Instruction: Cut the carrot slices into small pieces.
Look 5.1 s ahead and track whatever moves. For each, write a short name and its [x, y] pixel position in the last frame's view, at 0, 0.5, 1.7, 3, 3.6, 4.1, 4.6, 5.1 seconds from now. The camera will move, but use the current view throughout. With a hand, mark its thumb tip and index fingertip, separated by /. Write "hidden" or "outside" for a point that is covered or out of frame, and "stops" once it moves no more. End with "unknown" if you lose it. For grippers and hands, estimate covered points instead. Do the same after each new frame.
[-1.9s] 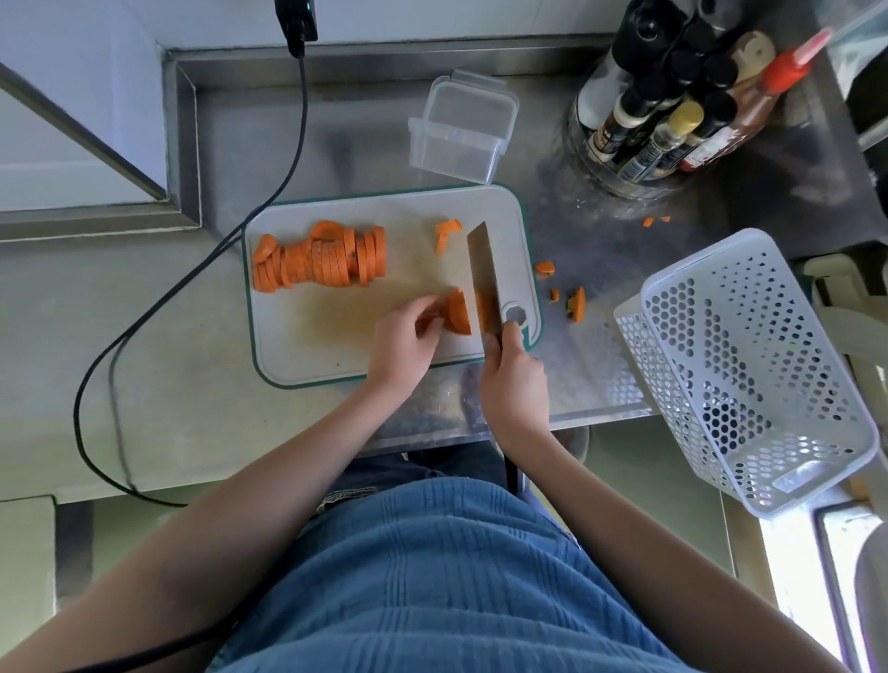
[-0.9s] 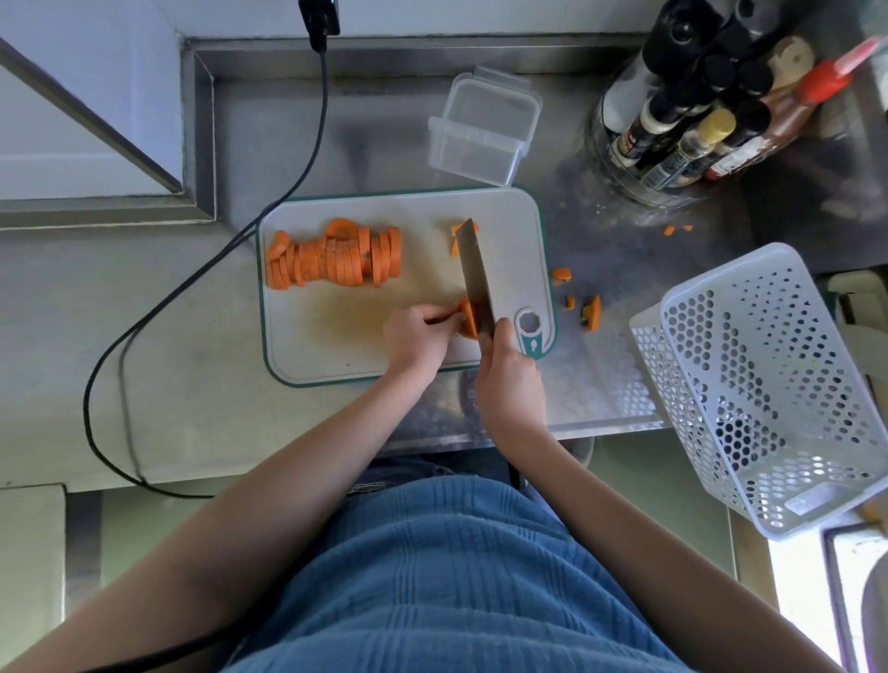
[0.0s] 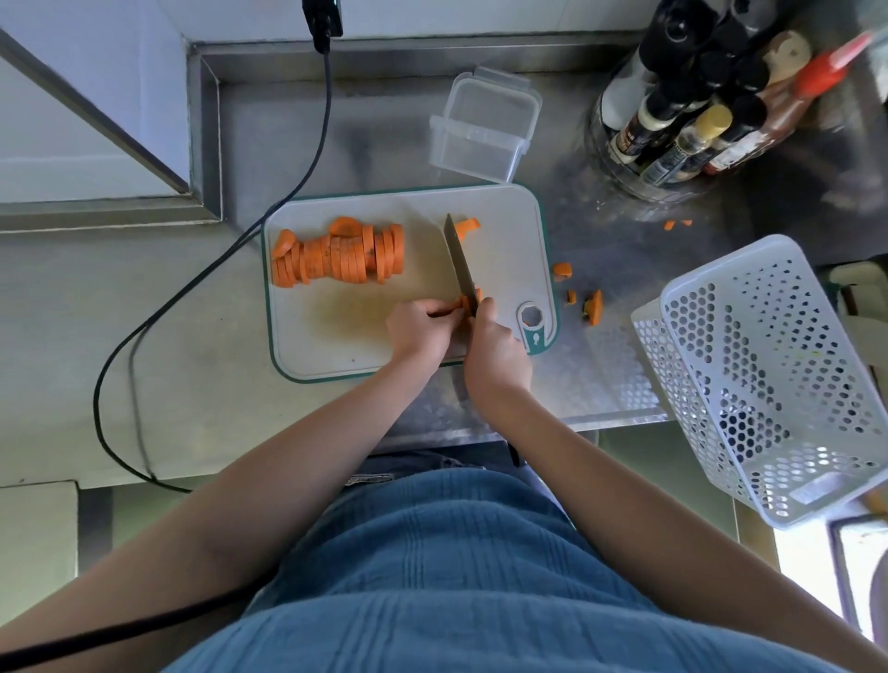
kitchen knife with black handle: [463, 275] [529, 273] [482, 291] [475, 278] [474, 278] [469, 280] [477, 277] [460, 282]
small bunch of cut carrot slices: [465, 304] [473, 310] [455, 330] [459, 318] stops
left hand: [465, 305]/[464, 304] [448, 304]/[452, 292] [453, 340]/[453, 318] [455, 328]/[456, 313] [457, 325]/[453, 313] [455, 324]/[453, 310] stops
right hand: [493, 334]/[484, 315] [530, 313]/[534, 330] [491, 334]/[496, 345] [488, 321]/[495, 328] [487, 321]/[495, 327] [484, 318]/[491, 323] [491, 316]/[496, 328] [482, 332]/[485, 312]

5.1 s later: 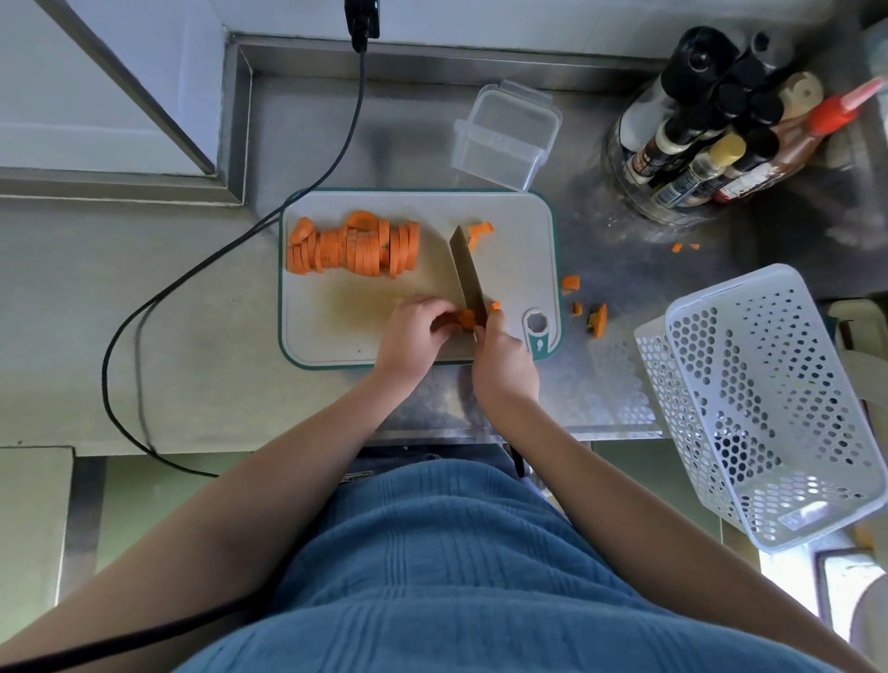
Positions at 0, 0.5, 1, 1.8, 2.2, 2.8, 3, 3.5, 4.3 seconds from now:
kitchen knife with black handle: [470, 284] [491, 277] [471, 281] [491, 274] [442, 303] [450, 321] [449, 324] [465, 321] [500, 277]
small bunch of cut carrot slices: [465, 319] [464, 319] [459, 319] [459, 321] [481, 317] [486, 314] [486, 314] [492, 311] [515, 273]
left hand: [455, 325]/[460, 319] [460, 327]/[456, 304] [455, 324]/[460, 319] [453, 324]/[458, 318] [421, 333]/[413, 326] [415, 337]/[402, 335] [408, 342]/[389, 344] [384, 354]/[357, 361] [511, 318]/[519, 300]
right hand: [488, 335]/[492, 316] [498, 318]/[505, 328] [482, 326]/[491, 317] [497, 315]/[503, 327] [466, 341]/[473, 339] [489, 338]/[490, 319] [491, 338]/[492, 319] [502, 328]/[505, 318] [548, 312]/[558, 278]

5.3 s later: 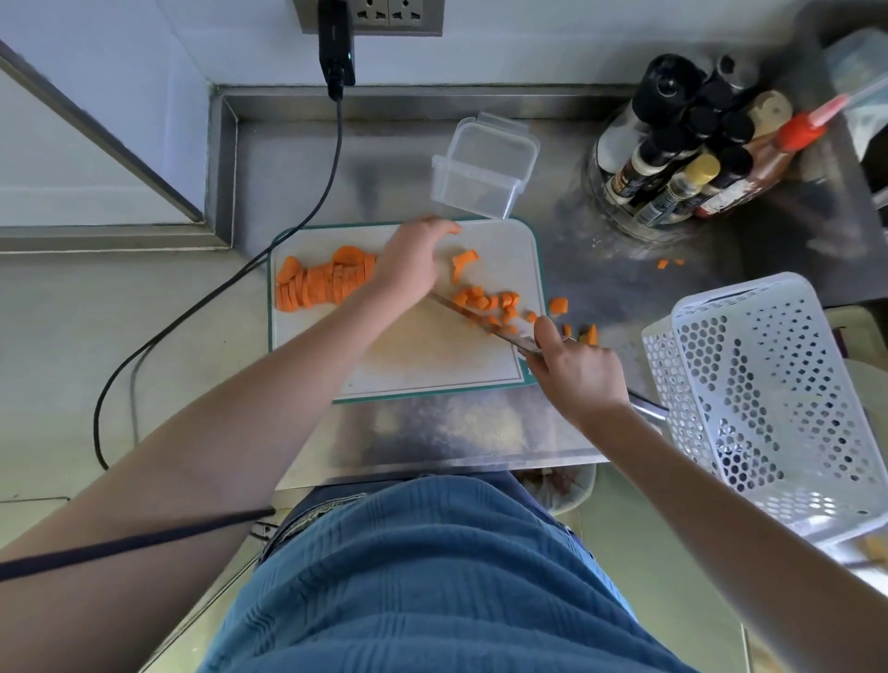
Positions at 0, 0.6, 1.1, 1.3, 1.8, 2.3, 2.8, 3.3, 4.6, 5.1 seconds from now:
kitchen knife with black handle: [497, 330] [530, 333] [507, 336] [495, 348] [514, 355] [476, 344] [466, 328] [455, 331] [492, 309] [473, 333]
small carrot strips: [462, 261] [457, 270] [438, 358] [433, 355] [477, 371] [436, 362] [447, 357] [445, 355] [467, 350] hidden
left hand: [419, 250]/[451, 225] [449, 277]/[460, 269] [433, 359]/[444, 333] [410, 366]/[416, 341] [471, 383]/[468, 371] [430, 370]/[421, 351] [440, 370]/[431, 354] [438, 365]/[435, 355] [454, 334]/[457, 334] [393, 359]/[388, 349]
right hand: [537, 364]/[547, 332] [555, 375]/[577, 372] [526, 386]/[547, 390] [513, 396]/[532, 395] [524, 404]/[538, 414] [490, 392]/[503, 399] [479, 376]/[483, 379] [478, 386]/[478, 376] [500, 355]/[508, 357] [499, 368]/[506, 363]

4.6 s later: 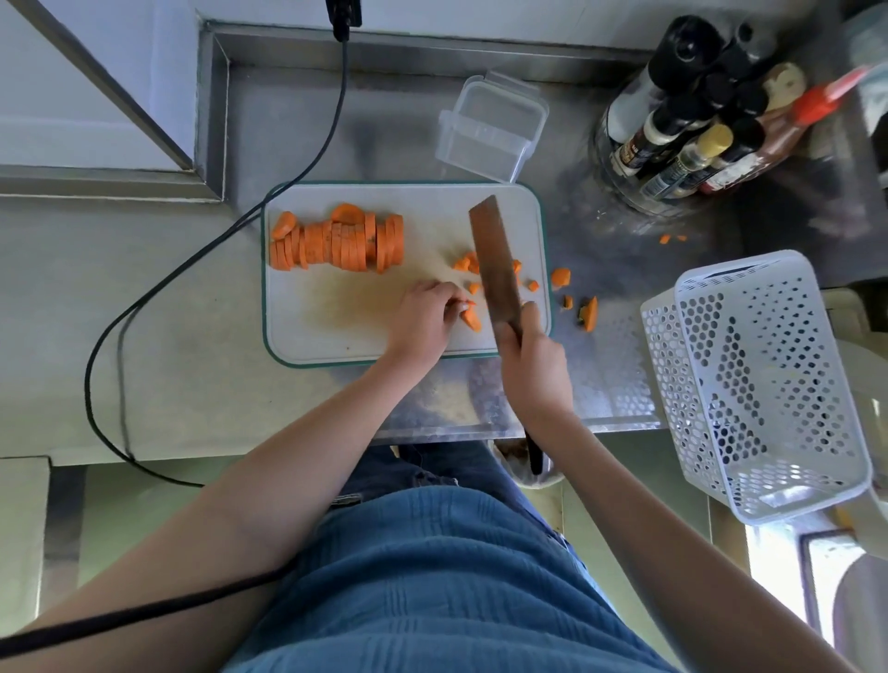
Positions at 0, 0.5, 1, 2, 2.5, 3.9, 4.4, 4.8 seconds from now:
kitchen knife with black handle: [498, 273] [475, 300] [549, 241] [532, 270] [517, 281] [450, 298] [457, 279] [447, 282]
small bunch of cut carrot slices: [473, 269] [498, 272] [488, 247] stops
stack of round carrot slices: [395, 240] [395, 240] [395, 240] [395, 239] [394, 240] [430, 317] [436, 307] [433, 308]
left hand: [456, 300]/[458, 301] [393, 324]/[388, 313] [439, 342]/[441, 320] [387, 273]/[389, 206] [394, 270]/[406, 208] [436, 344]/[420, 289] [399, 301]/[391, 314] [420, 297]/[409, 311]
right hand: [505, 321]/[512, 323] [501, 335]/[507, 331] [557, 292]/[566, 302] [534, 311]/[542, 323] [520, 323]/[526, 331] [463, 343]/[469, 347] [467, 331]/[466, 337] [461, 340]/[457, 339]

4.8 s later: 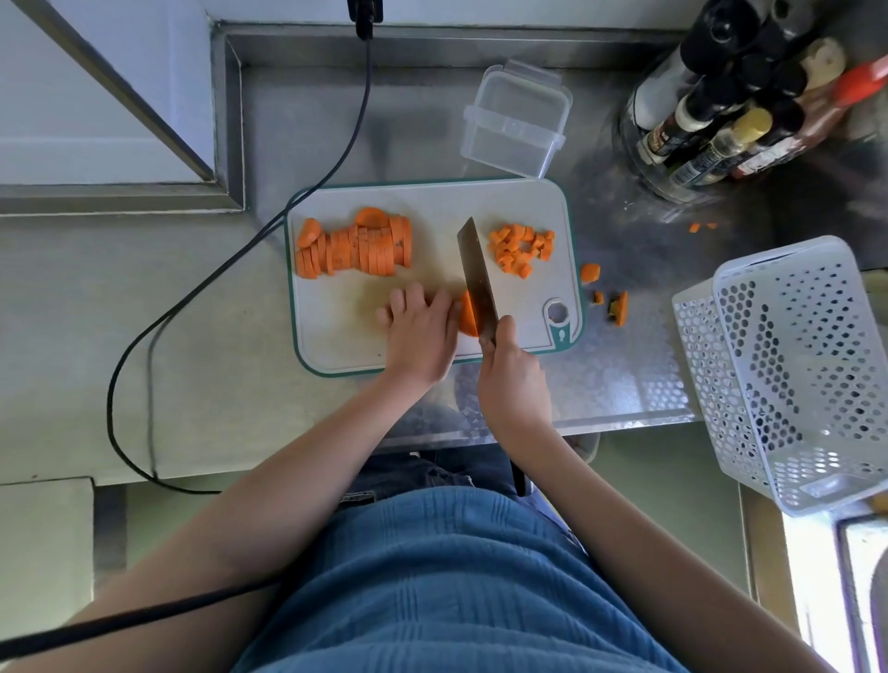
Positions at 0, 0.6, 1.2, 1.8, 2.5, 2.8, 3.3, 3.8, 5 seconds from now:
kitchen knife with black handle: [480, 286] [466, 281] [555, 287] [563, 311] [505, 303] [493, 298] [495, 303] [494, 301] [481, 275]
left hand: [451, 302]/[438, 314] [450, 301]/[441, 300] [460, 317]/[472, 284] [459, 335]/[466, 302] [456, 357]/[460, 275] [455, 343]/[471, 281] [476, 351]/[467, 295] [477, 343]/[473, 300] [454, 330]/[462, 296]
right hand: [496, 343]/[493, 344] [491, 355]/[485, 331] [554, 334]/[563, 345] [564, 349]/[572, 365] [514, 350]/[520, 360] [499, 348]/[502, 352] [499, 351]/[506, 358] [501, 350]/[505, 355] [503, 349]/[497, 320]

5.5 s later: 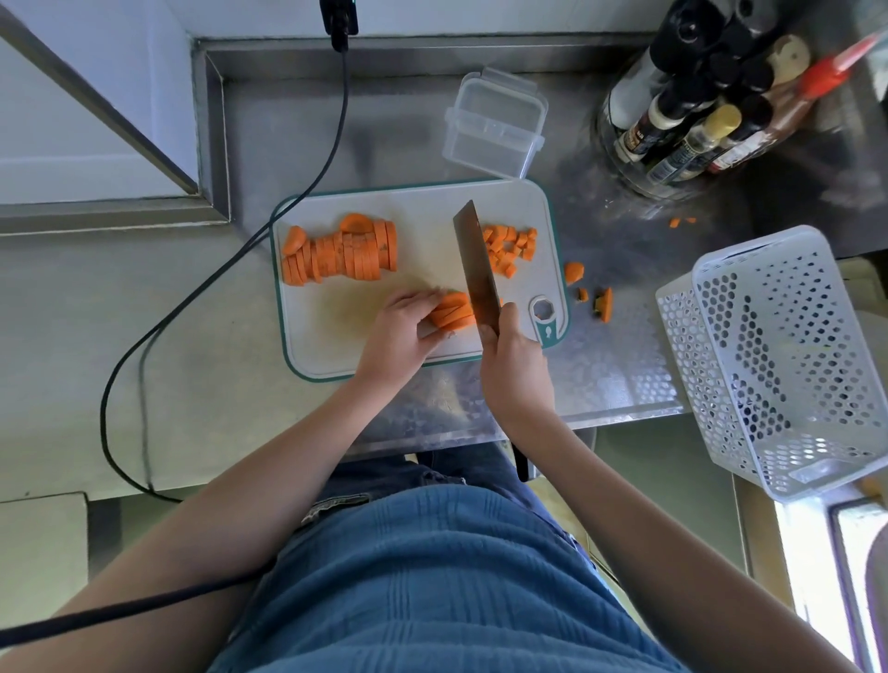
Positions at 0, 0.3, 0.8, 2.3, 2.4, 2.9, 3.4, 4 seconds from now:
kitchen knife with black handle: [479, 273] [465, 277] [474, 261] [496, 265] [479, 270] [473, 282] [460, 279] [460, 271]
left hand: [450, 331]/[442, 291] [453, 324]/[449, 300] [454, 326]/[449, 298] [454, 341]/[437, 295] [435, 345]/[422, 308] [433, 329]/[437, 313] [438, 332]/[447, 310] [451, 322]/[449, 302]
right hand: [491, 324]/[494, 323] [491, 346]/[487, 313] [500, 319]/[497, 309] [507, 315]/[511, 311] [496, 322]/[500, 314] [489, 337]/[493, 321] [483, 325]/[488, 315] [473, 322]/[477, 315]

